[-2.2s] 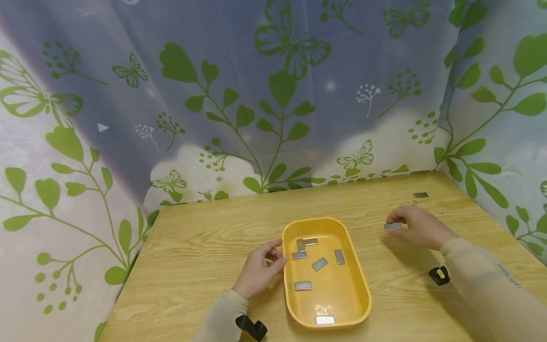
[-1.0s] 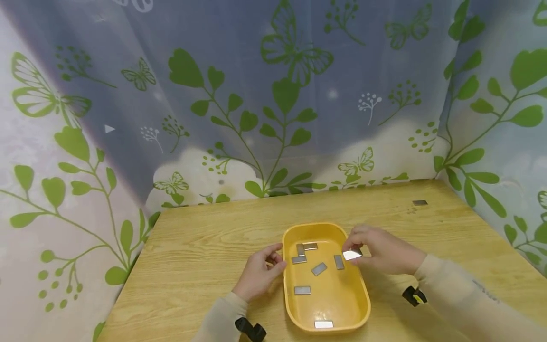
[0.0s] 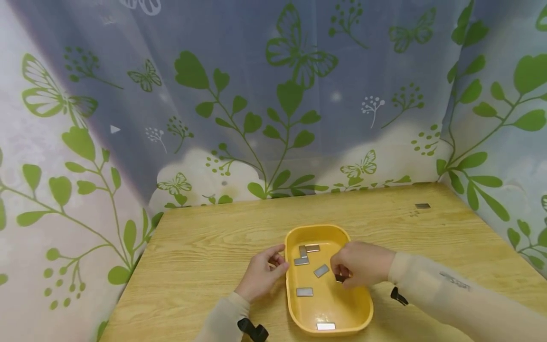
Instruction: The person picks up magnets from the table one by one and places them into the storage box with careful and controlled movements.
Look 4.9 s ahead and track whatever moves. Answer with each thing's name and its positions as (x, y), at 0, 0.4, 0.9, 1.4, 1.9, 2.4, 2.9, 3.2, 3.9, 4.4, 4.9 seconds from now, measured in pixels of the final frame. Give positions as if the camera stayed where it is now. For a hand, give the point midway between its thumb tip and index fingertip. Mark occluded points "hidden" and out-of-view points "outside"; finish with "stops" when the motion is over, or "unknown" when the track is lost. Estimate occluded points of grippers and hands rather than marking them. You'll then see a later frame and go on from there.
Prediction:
small rectangular silver magnet: (340, 277) (337, 284) (338, 292) (343, 298) (347, 304) (355, 312) stops
right hand: (338, 276) (337, 281) (339, 288) (345, 292) (346, 293) (350, 303) (344, 295) (336, 273) (359, 222) (390, 206) (415, 204)

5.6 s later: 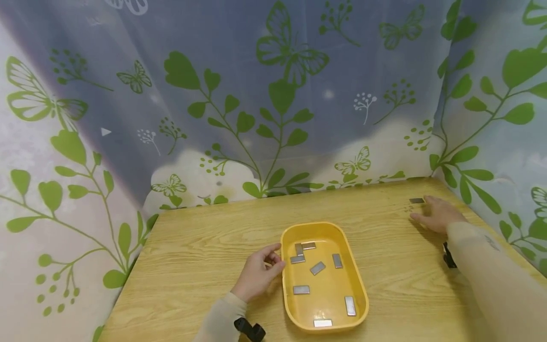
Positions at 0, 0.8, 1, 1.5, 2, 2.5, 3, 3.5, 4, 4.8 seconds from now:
small rectangular silver magnet: (416, 200) (416, 199) (415, 199) (414, 201) (410, 207) (396, 223) (379, 234) (364, 246) stops
right hand: (410, 203) (404, 203) (404, 203) (404, 205) (396, 211) (382, 227) (368, 241) (357, 250) (359, 250) (365, 244)

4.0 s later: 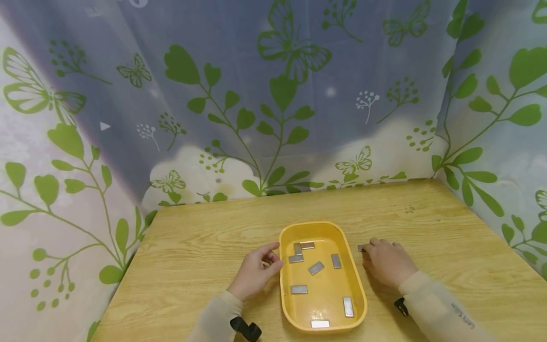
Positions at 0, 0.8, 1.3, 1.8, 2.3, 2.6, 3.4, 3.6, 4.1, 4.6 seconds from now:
small rectangular silver magnet: (363, 248) (366, 248) (366, 247) (366, 247) (367, 247) (368, 248) (376, 246) (378, 247) (374, 245) (361, 244)
right hand: (358, 251) (365, 245) (362, 244) (362, 245) (364, 246) (365, 245) (369, 245) (369, 246) (367, 244) (354, 243)

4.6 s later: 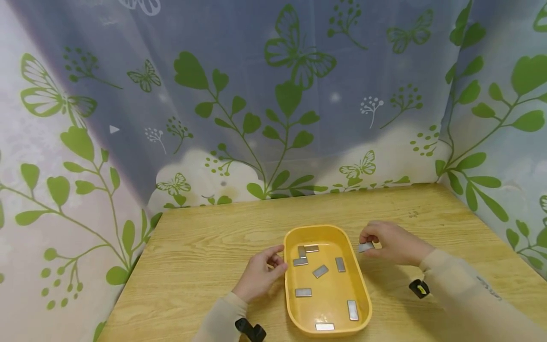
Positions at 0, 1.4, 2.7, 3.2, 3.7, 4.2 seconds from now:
small rectangular silver magnet: (365, 247) (340, 267) (330, 282) (334, 285) (334, 287) hidden
right hand: (358, 246) (335, 266) (330, 280) stops

